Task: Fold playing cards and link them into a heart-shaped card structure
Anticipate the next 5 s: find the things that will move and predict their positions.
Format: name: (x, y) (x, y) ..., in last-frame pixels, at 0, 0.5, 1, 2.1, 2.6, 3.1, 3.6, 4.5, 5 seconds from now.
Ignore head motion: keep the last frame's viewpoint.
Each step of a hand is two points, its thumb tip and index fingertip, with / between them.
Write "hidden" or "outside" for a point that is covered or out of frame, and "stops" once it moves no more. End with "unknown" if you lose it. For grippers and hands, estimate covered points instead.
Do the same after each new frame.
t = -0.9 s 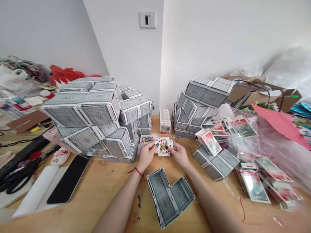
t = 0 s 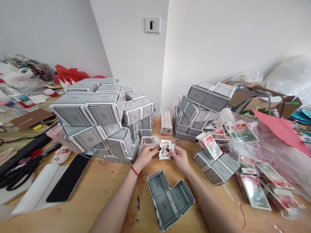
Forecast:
left hand: (161, 150)/(164, 146) (162, 149)/(163, 149) (160, 148)/(160, 152) (159, 149)/(159, 156) (157, 148)/(159, 151) (157, 147)/(157, 152) (159, 149)/(160, 151) (159, 149)/(160, 155) (165, 150)/(167, 149)
right hand: (169, 150)/(167, 149) (169, 151)/(167, 149) (168, 151)/(166, 149) (166, 151)/(166, 152) (165, 151)/(165, 152) (168, 149)/(163, 149) (167, 150)/(167, 157) (166, 152)/(169, 153) (163, 153)/(164, 154)

